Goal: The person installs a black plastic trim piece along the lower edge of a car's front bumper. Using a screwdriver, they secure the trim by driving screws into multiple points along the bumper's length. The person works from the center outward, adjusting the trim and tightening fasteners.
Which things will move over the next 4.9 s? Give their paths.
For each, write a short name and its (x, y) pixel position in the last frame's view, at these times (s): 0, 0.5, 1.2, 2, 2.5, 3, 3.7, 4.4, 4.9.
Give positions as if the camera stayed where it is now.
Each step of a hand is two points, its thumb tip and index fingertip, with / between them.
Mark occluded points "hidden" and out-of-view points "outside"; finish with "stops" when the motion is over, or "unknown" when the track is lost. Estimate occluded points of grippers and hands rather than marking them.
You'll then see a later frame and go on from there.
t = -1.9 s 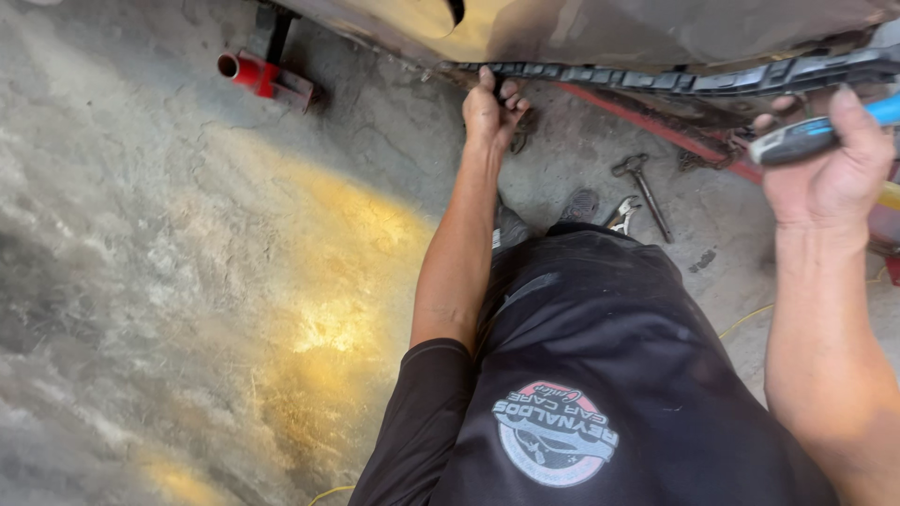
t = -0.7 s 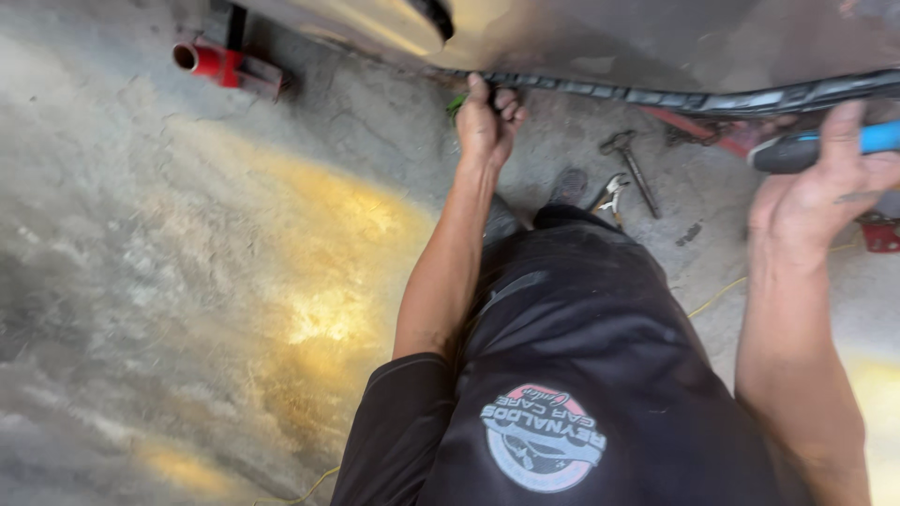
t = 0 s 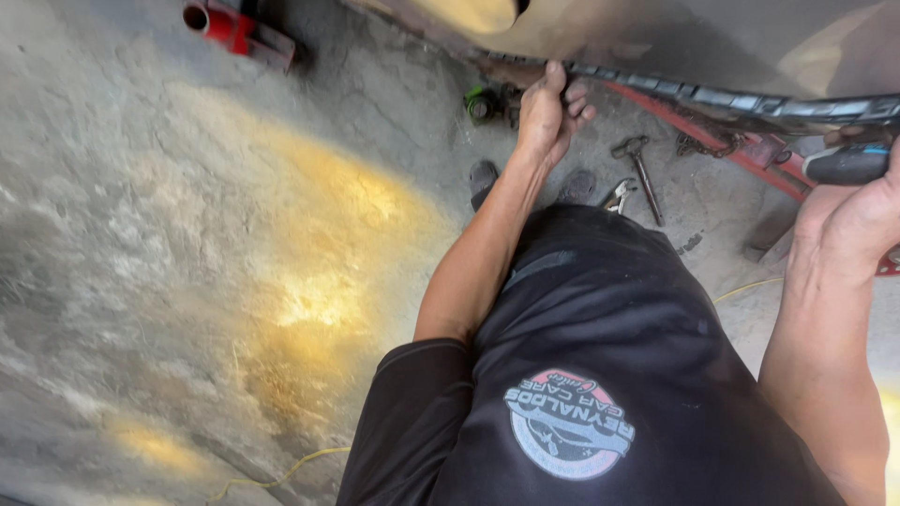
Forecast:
long screwdriver with blue and black handle: (869, 160) outside (873, 145) outside (869, 126) (849, 131) outside outside (835, 175)
black ribbed plastic trim strip: (738, 103) (748, 102) (778, 102) (777, 107) (727, 91) (692, 82) (764, 98) (822, 101) (805, 99)
left hand: (555, 60)/(570, 74) (579, 66)/(585, 98) (710, 106)/(699, 119) (673, 102)/(667, 123) (575, 46)/(588, 75) (505, 39)/(531, 68) (622, 84)/(626, 116) (689, 96)/(679, 127) (597, 159)/(606, 153)
right hand: outside/(869, 135) (879, 125)/(884, 116) (836, 123)/(846, 106) outside/(884, 102) (853, 93)/(844, 83) (887, 105)/(862, 94) outside (869, 104)/(849, 106) (806, 160)/(788, 168)

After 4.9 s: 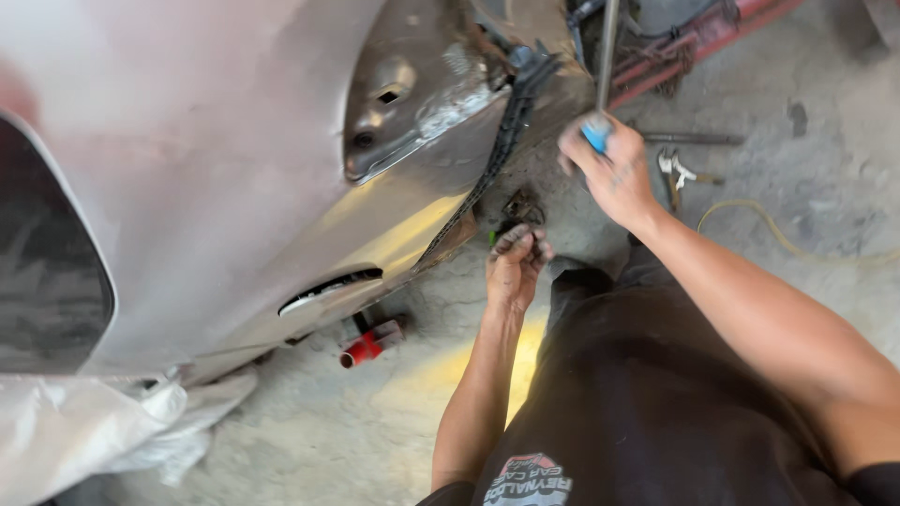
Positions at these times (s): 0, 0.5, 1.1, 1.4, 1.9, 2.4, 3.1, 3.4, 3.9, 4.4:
long screwdriver with blue and black handle: (599, 124) (700, 278) (752, 262) (755, 270) (736, 264) (689, 255) (688, 242) (683, 243) (673, 271) (674, 271)
small metal screw: hidden (536, 193) (567, 196) (574, 196) (533, 155) (507, 124) (522, 120) (527, 117) (534, 119) (544, 115)
left hand: (526, 239)/(527, 230) (523, 194)/(530, 186) (551, 194)/(556, 182) (562, 196)/(567, 183) (521, 159)/(534, 148) (498, 136)/(513, 122) (515, 132)/(531, 116) (517, 128)/(538, 116) (521, 129)/(545, 115) (536, 124)/(555, 111)
right hand: (567, 145)/(575, 152) (711, 304)/(705, 259) (771, 288)/(754, 248) (776, 298)/(755, 257) (759, 294)/(743, 252) (710, 285)/(694, 243) (725, 284)/(701, 240) (723, 291)/(697, 244) (689, 307)/(675, 257) (698, 306)/(675, 263)

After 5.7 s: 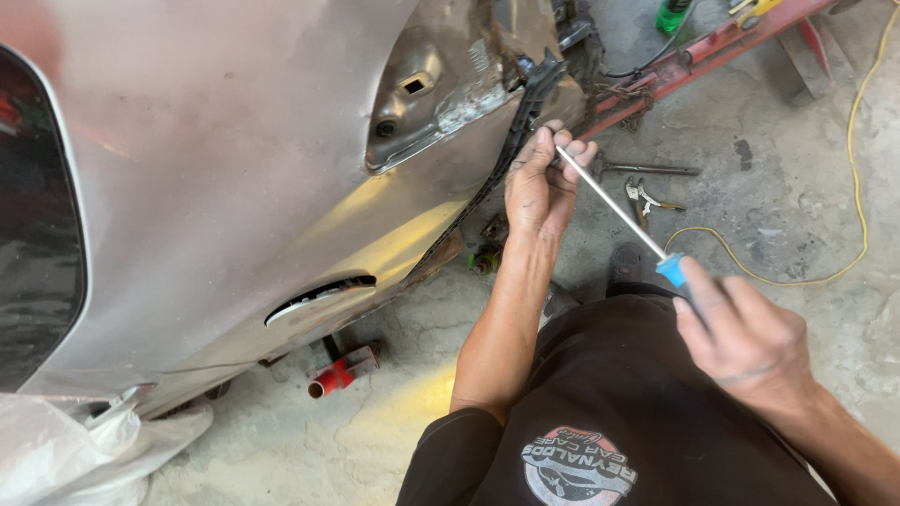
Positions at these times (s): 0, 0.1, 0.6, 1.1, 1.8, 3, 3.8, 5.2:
long screwdriver with blue and black handle: (664, 260) (671, 255) (658, 262) (656, 263) (665, 257) (694, 232) (640, 248) (624, 248)
left hand: (541, 132)/(558, 123) (546, 140)/(564, 128) (566, 161)/(585, 160) (559, 159)/(577, 154) (561, 157)/(581, 152) (624, 151)/(647, 145) (580, 170)/(591, 160) (530, 127)/(546, 133)
right hand: (694, 303)/(698, 258) (700, 298)/(699, 257) (699, 302)/(683, 271) (692, 304)/(700, 262) (697, 304)/(712, 264) (759, 257)/(708, 280) (676, 291)/(673, 266) (651, 295)/(650, 266)

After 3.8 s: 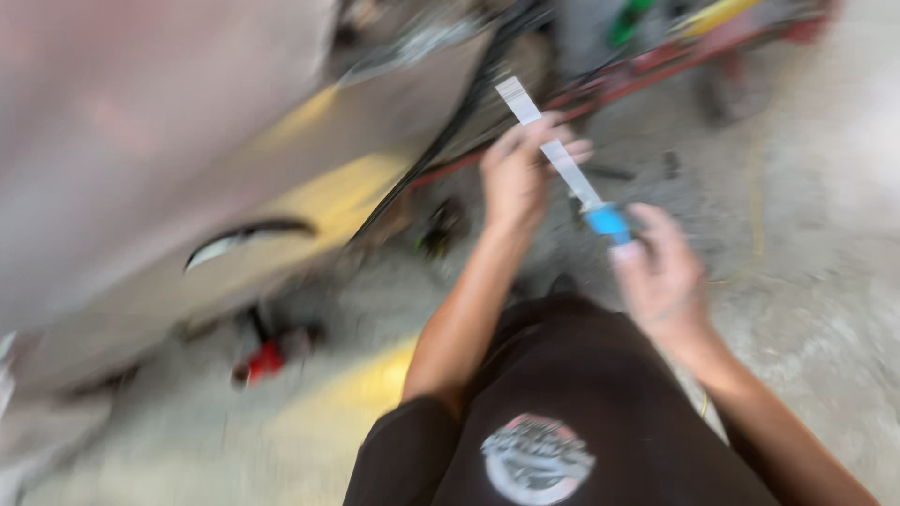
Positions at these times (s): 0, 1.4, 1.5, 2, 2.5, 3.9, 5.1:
long screwdriver with blue and black handle: (593, 208) (580, 202) (583, 200) (578, 205) (579, 206) (581, 200) (577, 192)
left hand: (542, 128)/(553, 121) (494, 89)/(510, 97) (497, 88)/(513, 97) (510, 105)/(527, 110) (509, 101)/(525, 107) (525, 116)/(540, 107) (523, 116)/(535, 116)
right hand: (624, 250)/(622, 228) (602, 249)/(602, 224) (590, 256)/(613, 225) (590, 252)/(609, 231) (581, 260)/(596, 224) (586, 241)/(587, 219) (600, 236)/(604, 209)

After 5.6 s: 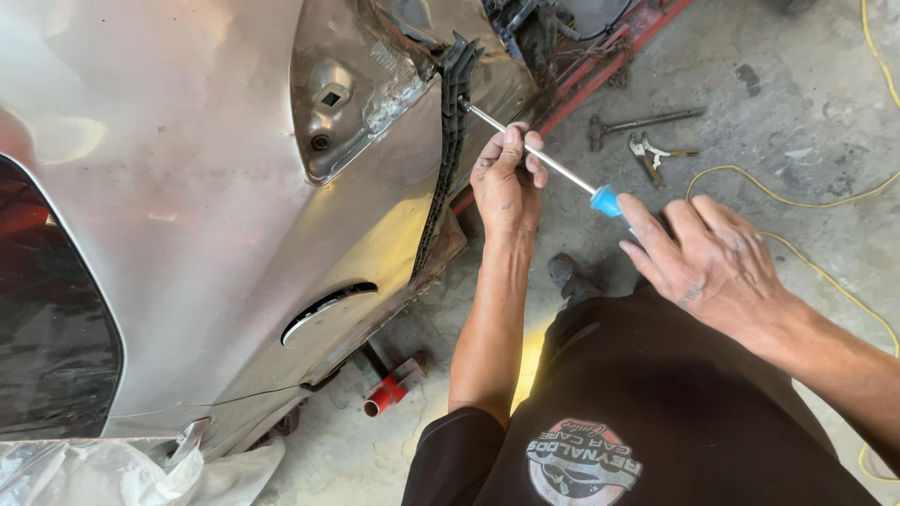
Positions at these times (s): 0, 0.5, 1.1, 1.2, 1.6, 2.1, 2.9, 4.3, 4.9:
long screwdriver with blue and black handle: (595, 194) (595, 192) (595, 192) (590, 196) (589, 194) (590, 197) (669, 316) (496, 351) (484, 358)
small metal screw: hidden hidden hidden hidden hidden hidden (522, 227) (418, 283) (412, 279)
left hand: (507, 130)/(522, 125) (502, 128)/(518, 118) (518, 141)/(537, 134) (517, 141)/(535, 134) (515, 136)/(534, 128) (520, 141)/(539, 129) (505, 222)/(515, 209) (417, 280)/(426, 275) (410, 278)/(418, 274)
right hand: (641, 236)/(639, 203) (640, 237)/(635, 199) (642, 225)/(617, 222) (637, 230)/(621, 214) (636, 242)/(629, 210) (622, 245)/(623, 226) (705, 365)/(705, 331) (511, 377)/(511, 354) (495, 387)/(498, 360)

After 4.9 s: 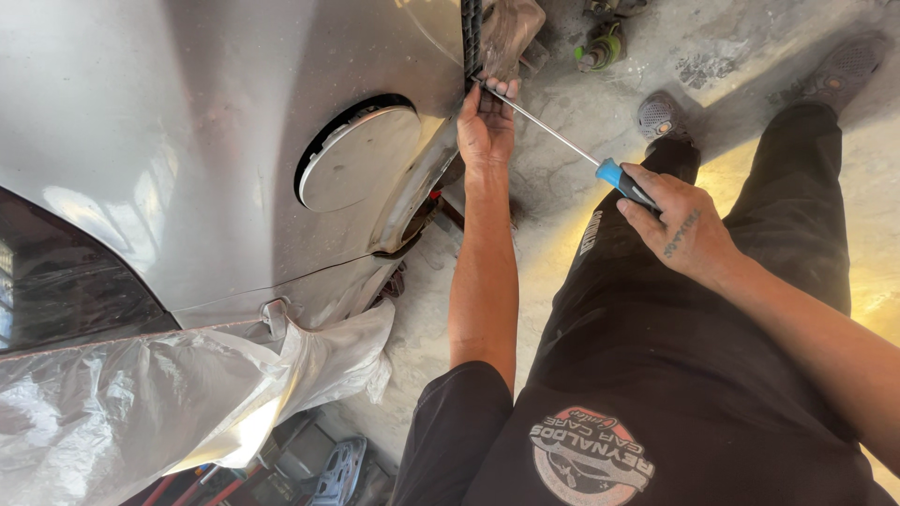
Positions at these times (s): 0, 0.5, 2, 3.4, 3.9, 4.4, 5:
small metal screw: (475, 80) (478, 77) (475, 79) (481, 86) (489, 85) (496, 86) (488, 94)
left hand: (472, 80)/(483, 71) (473, 77)/(482, 68) (470, 72)/(477, 65) (531, 111)/(541, 117) (524, 100)/(532, 100) (533, 92)/(544, 91) (533, 102)/(544, 107)
right hand: (622, 206)/(624, 166) (623, 193)/(612, 178) (607, 168)/(591, 154) (604, 204)/(613, 177) (618, 199)/(627, 167) (637, 193)/(638, 167) (627, 207)/(629, 190)

